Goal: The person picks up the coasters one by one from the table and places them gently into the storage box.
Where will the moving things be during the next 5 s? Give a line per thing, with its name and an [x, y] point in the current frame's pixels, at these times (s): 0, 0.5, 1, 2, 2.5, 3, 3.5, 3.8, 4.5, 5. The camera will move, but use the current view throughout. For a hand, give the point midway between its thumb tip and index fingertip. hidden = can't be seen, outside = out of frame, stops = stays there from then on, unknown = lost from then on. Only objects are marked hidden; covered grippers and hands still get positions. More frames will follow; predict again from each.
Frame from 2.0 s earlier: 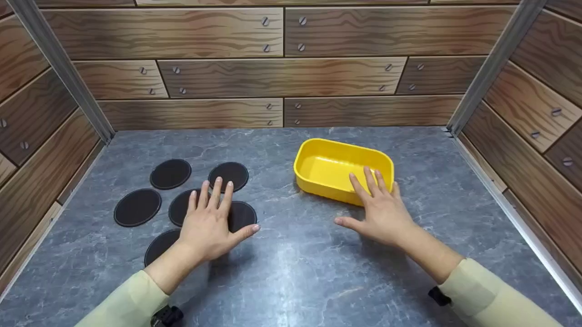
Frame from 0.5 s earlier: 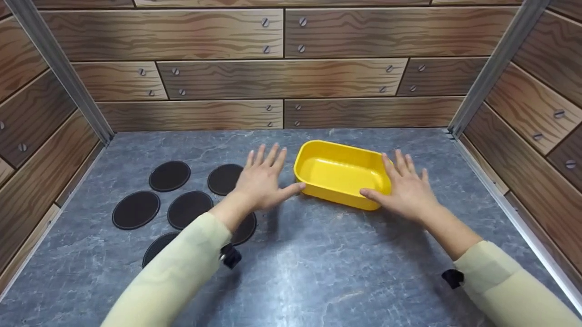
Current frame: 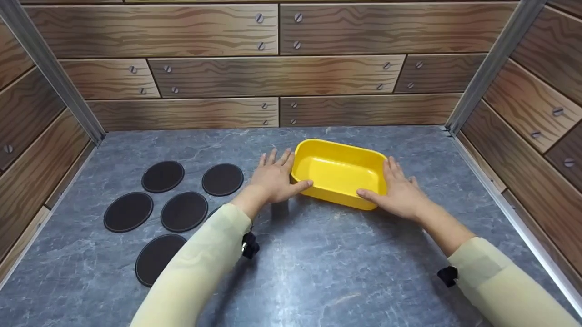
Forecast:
yellow plastic storage box: [340, 174] [334, 178] [324, 188] [314, 211] [312, 219] [312, 225] stops
left hand: [310, 170] [305, 178] [294, 192] [281, 220] [278, 229] [274, 235] [273, 236] unknown
right hand: [379, 178] [375, 180] [366, 189] [358, 210] [357, 217] [358, 224] [354, 218] [352, 219] stops

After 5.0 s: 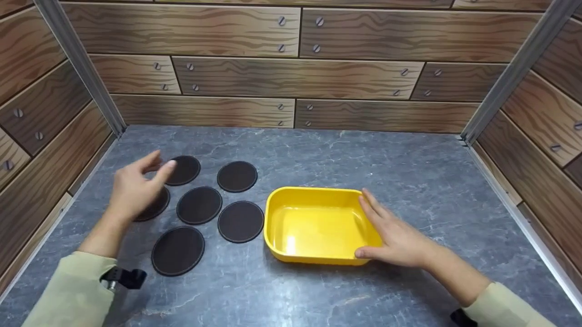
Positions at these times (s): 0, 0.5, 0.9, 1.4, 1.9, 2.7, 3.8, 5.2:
round black coaster: [150, 204] [150, 204] [150, 204] [146, 202] [147, 201] [144, 201] [167, 180] [292, 204]
left hand: [182, 162] [153, 174] [151, 184] [156, 191] [158, 197] [156, 193] [169, 171] [294, 192]

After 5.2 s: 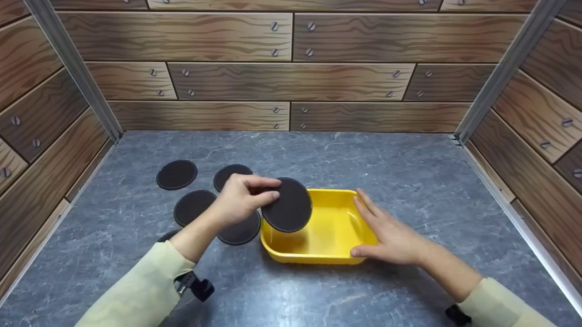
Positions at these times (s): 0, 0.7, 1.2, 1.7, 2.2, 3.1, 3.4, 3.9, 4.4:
round black coaster: [286, 204] [311, 217] [312, 222] [312, 228] stops
left hand: [289, 193] [317, 208] [320, 212] [313, 214] [262, 175] [185, 161] [184, 167] [185, 171] [186, 174]

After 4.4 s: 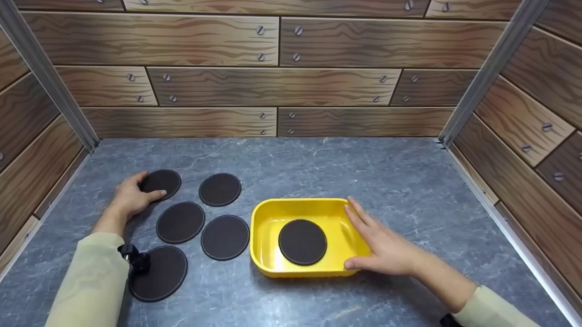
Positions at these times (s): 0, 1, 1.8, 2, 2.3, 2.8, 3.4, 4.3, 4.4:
round black coaster: [159, 185] [152, 185] [143, 182] [144, 177] [158, 170] [203, 173] [252, 188] [293, 222] [293, 225]
left hand: [169, 185] [161, 182] [152, 174] [152, 170] [165, 164] [209, 166] [256, 180] [299, 212] [302, 214]

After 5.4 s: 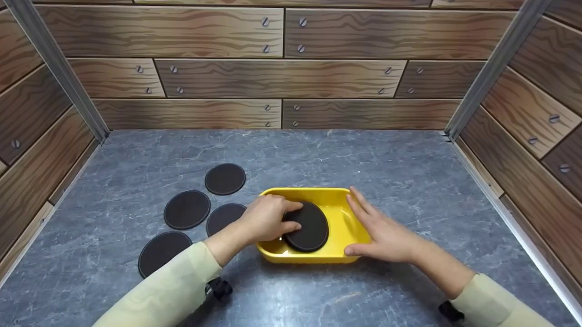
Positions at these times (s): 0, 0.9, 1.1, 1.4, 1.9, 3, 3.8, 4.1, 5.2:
round black coaster: [162, 252] [162, 252] [162, 252] [162, 252] [162, 252] [162, 252] [167, 252] [169, 252] [175, 251]
left hand: [311, 219] [273, 193] [249, 192] [221, 200] [193, 213] [181, 238] [182, 244] stops

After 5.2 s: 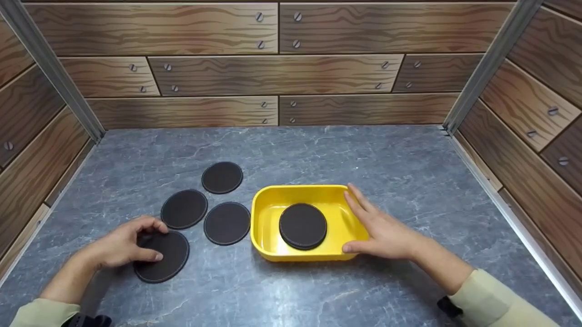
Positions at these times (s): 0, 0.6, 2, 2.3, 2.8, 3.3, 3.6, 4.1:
round black coaster: [161, 256] [160, 259] [185, 222] [215, 201] [258, 195] [285, 199] [291, 206] [293, 215]
left hand: [178, 246] [176, 251] [194, 212] [216, 198] [258, 193] [285, 196] [292, 203] [299, 211]

